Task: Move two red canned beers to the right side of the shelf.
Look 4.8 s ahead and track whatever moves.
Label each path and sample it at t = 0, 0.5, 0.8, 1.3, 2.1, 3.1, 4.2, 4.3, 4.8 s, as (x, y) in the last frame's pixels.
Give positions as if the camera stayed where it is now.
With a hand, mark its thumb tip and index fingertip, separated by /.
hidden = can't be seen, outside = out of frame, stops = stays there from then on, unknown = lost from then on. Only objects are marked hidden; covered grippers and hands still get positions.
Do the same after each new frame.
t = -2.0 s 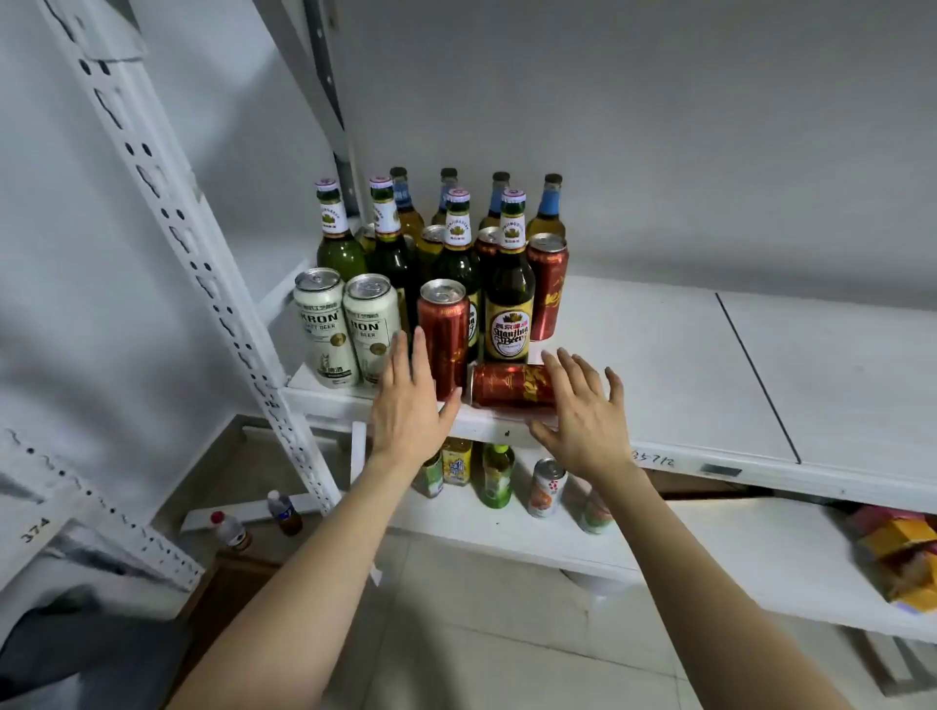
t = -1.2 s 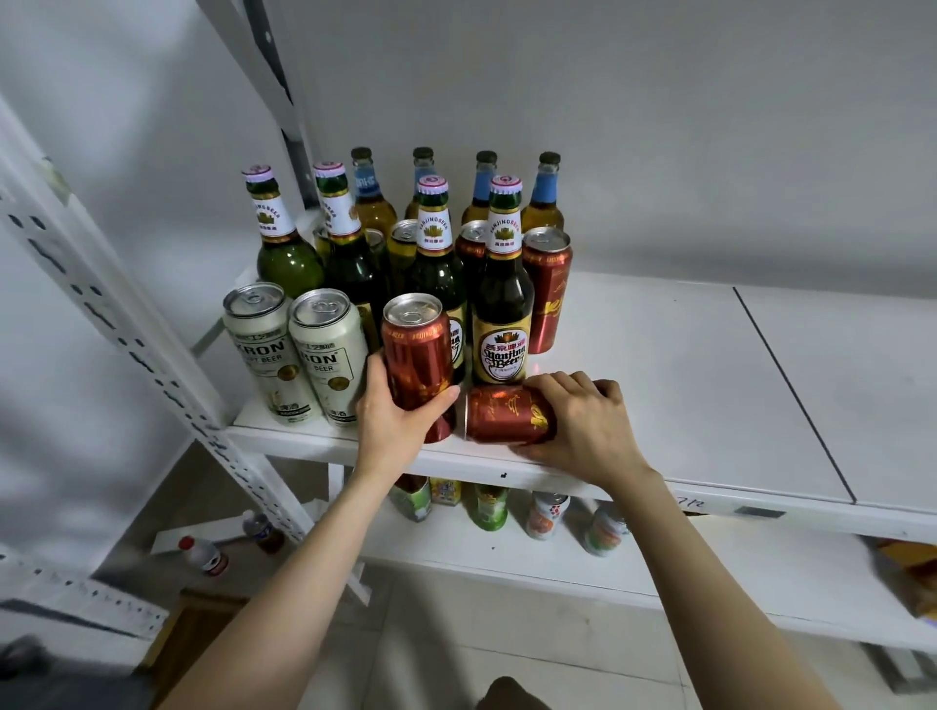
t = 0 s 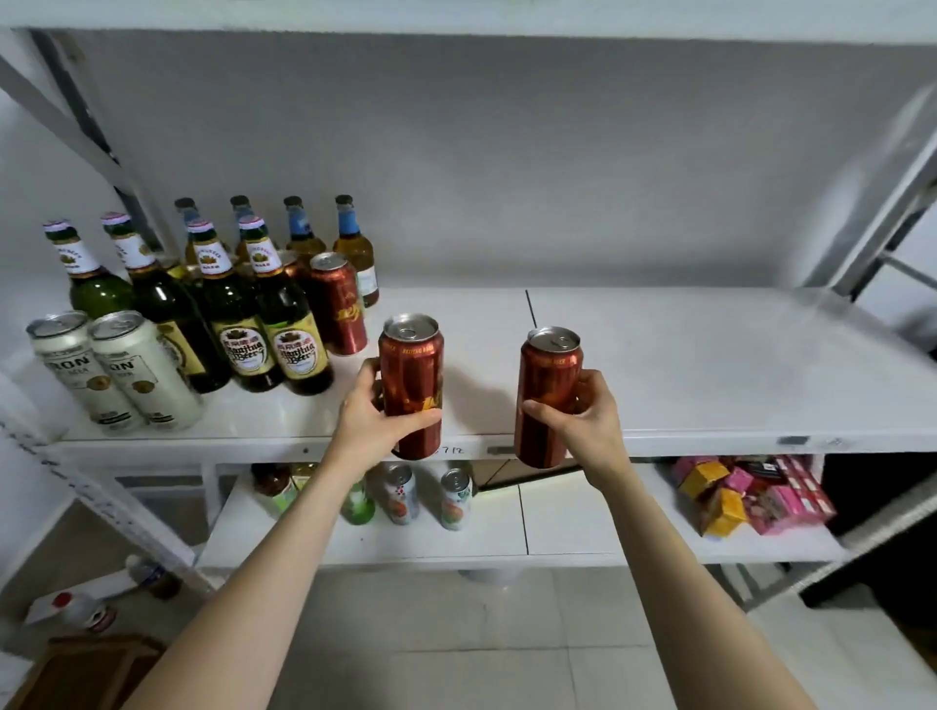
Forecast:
red beer can: (411, 386) (612, 341) (739, 342) (858, 325) (840, 295) (865, 301) (906, 291) stops
red beer can: (548, 397) (725, 360) (853, 350) outside (875, 272) (891, 260) stops
left hand: (440, 415)/(404, 363) (631, 373)/(595, 327) (760, 375)/(712, 330) (875, 356)/(822, 314) (851, 319)/(814, 286) (850, 341)/(822, 306) (887, 328)/(855, 299) (883, 327)/(854, 298) (880, 325)/(846, 300)
right hand: (525, 407)/(557, 383) (697, 366)/(727, 348) (818, 359)/(849, 337) (914, 332)/(932, 315) (854, 274)/(871, 263) (879, 306)/(873, 293) (909, 291)/(902, 283) (907, 290)/(899, 283) (902, 288)/(892, 285)

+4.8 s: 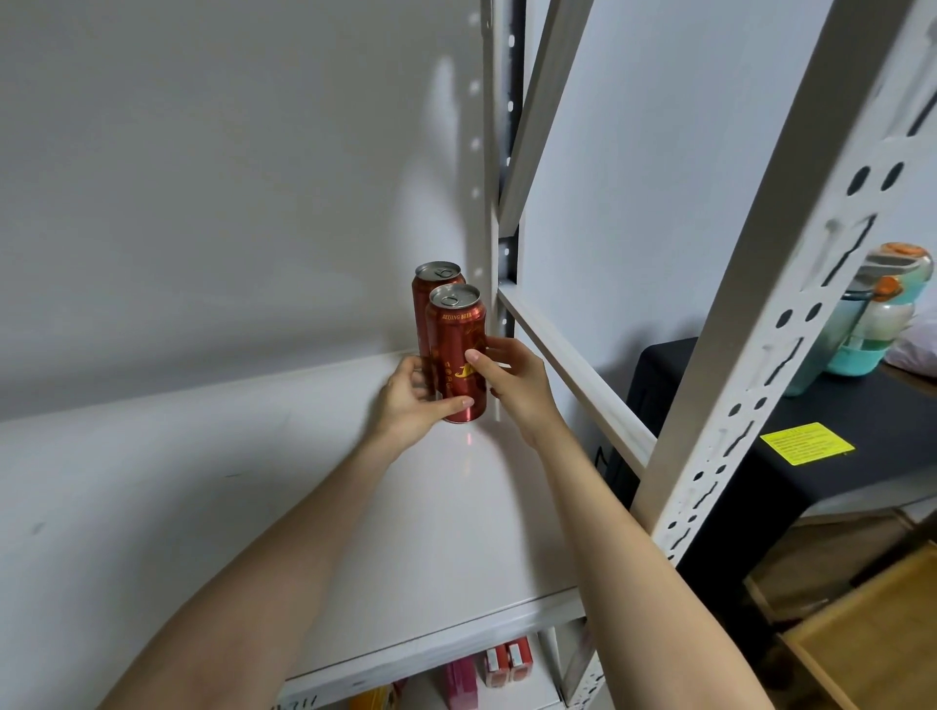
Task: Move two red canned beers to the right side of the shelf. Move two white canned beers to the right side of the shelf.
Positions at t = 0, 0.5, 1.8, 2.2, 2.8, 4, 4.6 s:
left hand: (472, 406)/(437, 370) (382, 467)/(363, 431) unknown
right hand: (470, 351)/(479, 342) (466, 430)/(493, 398) unknown

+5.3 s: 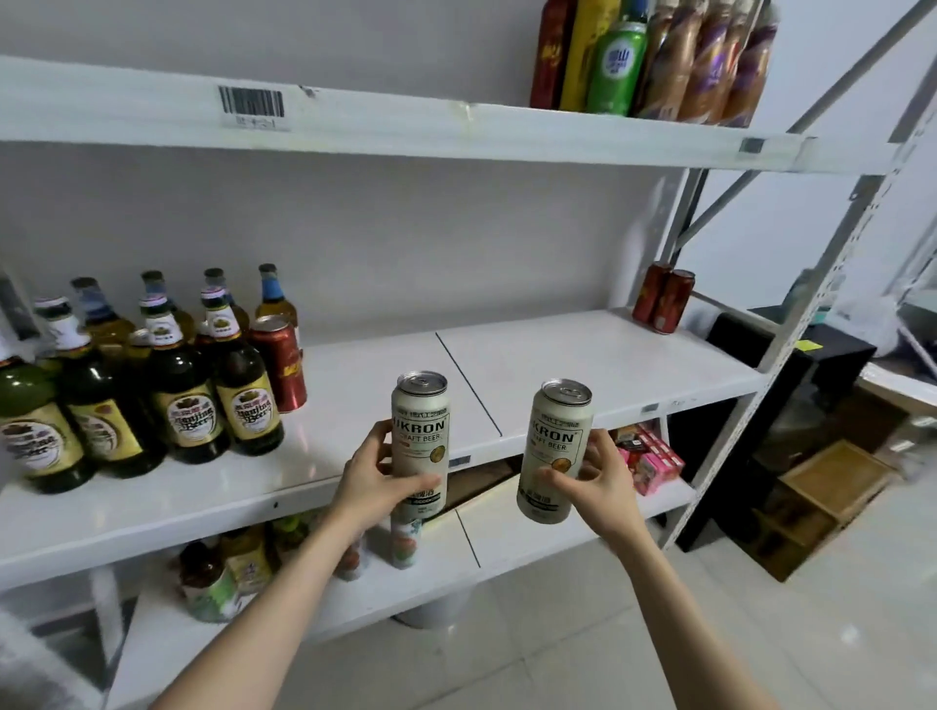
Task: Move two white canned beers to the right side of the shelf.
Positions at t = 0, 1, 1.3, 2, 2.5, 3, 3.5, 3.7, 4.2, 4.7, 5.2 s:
white beer can: (420, 445) (647, 337) (652, 318) (628, 306) (624, 309) (631, 314) (669, 321) (680, 320) (663, 313) (651, 306) (648, 305)
white beer can: (553, 451) (728, 334) (710, 317) (646, 291) (633, 298) (629, 291) stops
left hand: (439, 479)/(410, 432) (661, 360)/(633, 334) (668, 338)/(635, 317) (641, 322)/(613, 304) (637, 325)/(608, 309) (644, 331)/(614, 315) (682, 339)/(651, 322) (690, 343)/(657, 326) (663, 347)/(645, 326) (652, 340)/(634, 320) (648, 339)/(631, 319)
right hand: (540, 476)/(564, 444) (719, 348)/(727, 332) (702, 329)/(709, 312) (638, 301)/(649, 289) (626, 307)/(635, 295) (637, 310)/(639, 301) (675, 330)/(667, 320) (684, 329)/(673, 319) (668, 324)/(660, 314) (654, 319)/(649, 309) (650, 317)/(647, 307)

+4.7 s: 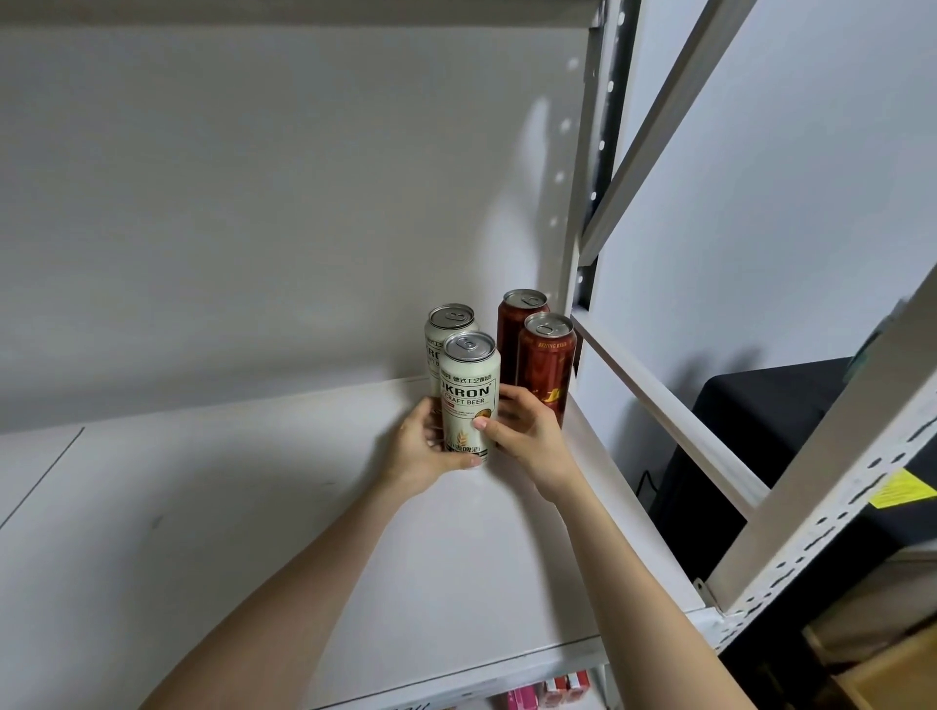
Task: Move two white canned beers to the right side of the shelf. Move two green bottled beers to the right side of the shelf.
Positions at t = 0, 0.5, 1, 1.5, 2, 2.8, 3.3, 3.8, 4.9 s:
left hand: (475, 468)/(453, 415) (472, 461)/(450, 412) (428, 486)/(414, 454) outside/(224, 649) outside unknown
right hand: (476, 424)/(487, 394) (473, 418)/(486, 389) (489, 459)/(506, 435) (373, 656)/(391, 584) outside outside outside outside outside

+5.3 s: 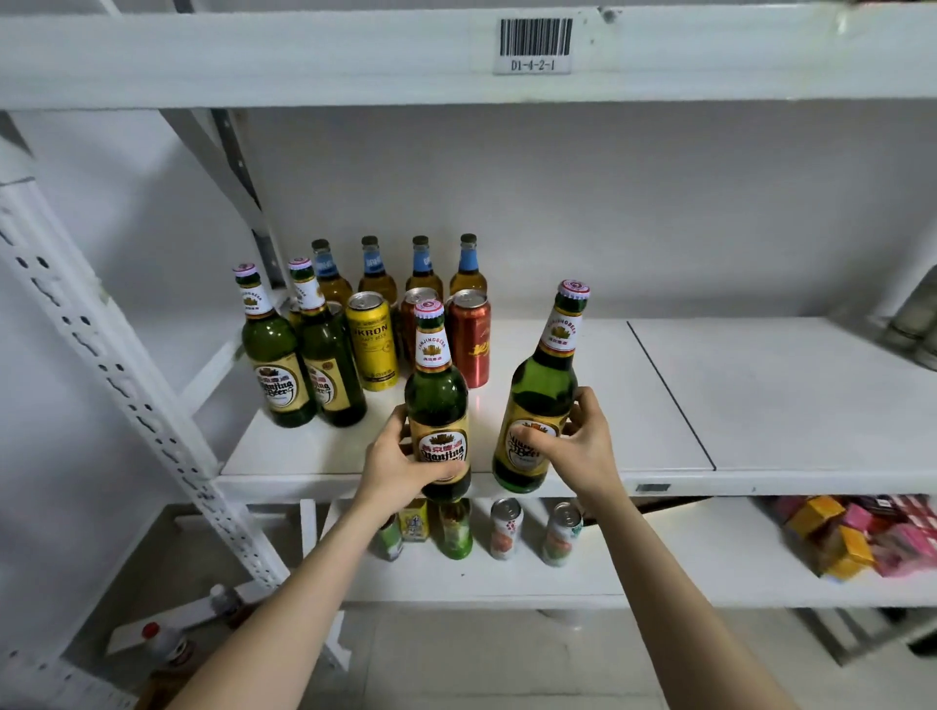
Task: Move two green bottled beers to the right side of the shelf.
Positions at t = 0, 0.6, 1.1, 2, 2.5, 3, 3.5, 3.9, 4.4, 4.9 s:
green beer bottle: (436, 403) (626, 396) (758, 370) (742, 299) (714, 296) (715, 299) (779, 314) (824, 320) (798, 303) (783, 294)
green beer bottle: (542, 389) (771, 404) outside (812, 283) (769, 274) (763, 274) stops
left hand: (464, 468)/(427, 411) (647, 467)/(607, 402) (785, 438)/(737, 380) (768, 347)/(727, 309) (727, 342)/(705, 304) (732, 345)/(704, 308) (793, 364)/(744, 337) (836, 371)/(789, 341) (813, 352)/(764, 327) (799, 343)/(750, 322)
right hand: (516, 430)/(549, 403) (730, 441)/(768, 416) (909, 425)/(935, 400) (793, 311)/(808, 293) (752, 297)/(768, 281) (760, 295)/(767, 281) (803, 324)/(797, 308) (828, 340)/(823, 316) (800, 321)/(795, 301) (784, 311)/(783, 300)

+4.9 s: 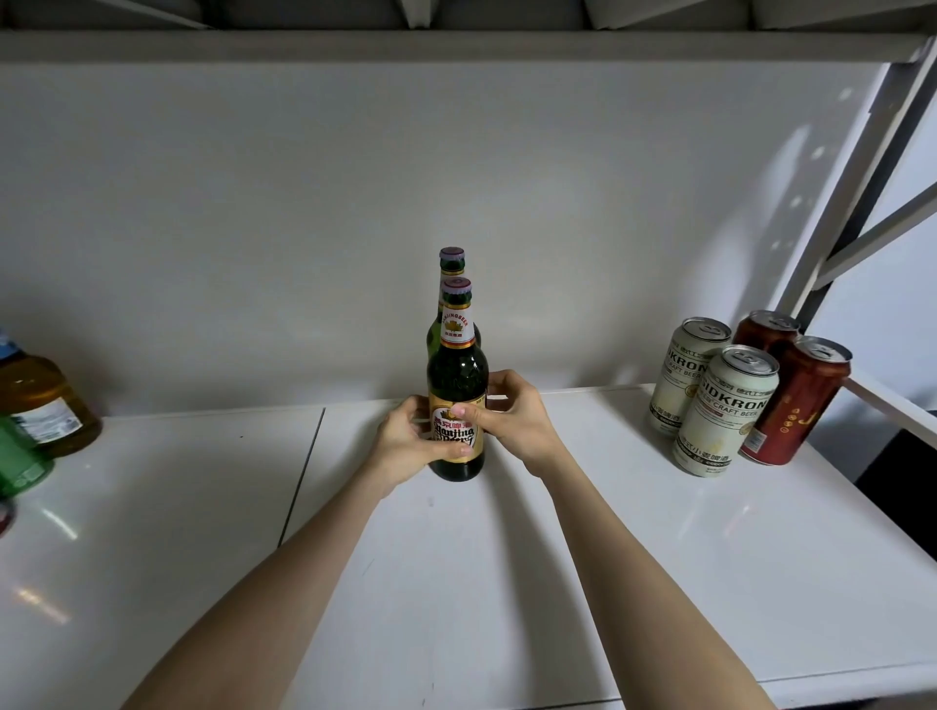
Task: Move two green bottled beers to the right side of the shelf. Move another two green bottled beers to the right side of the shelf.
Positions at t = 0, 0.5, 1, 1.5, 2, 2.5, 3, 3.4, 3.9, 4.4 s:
left hand: (472, 457)/(444, 415) (472, 456)/(446, 419) (395, 505)/(380, 469) outside/(239, 680) outside outside outside outside outside outside
right hand: (453, 408)/(476, 385) (453, 408)/(475, 387) (473, 472)/(498, 433) outside/(420, 637) outside outside outside outside outside outside

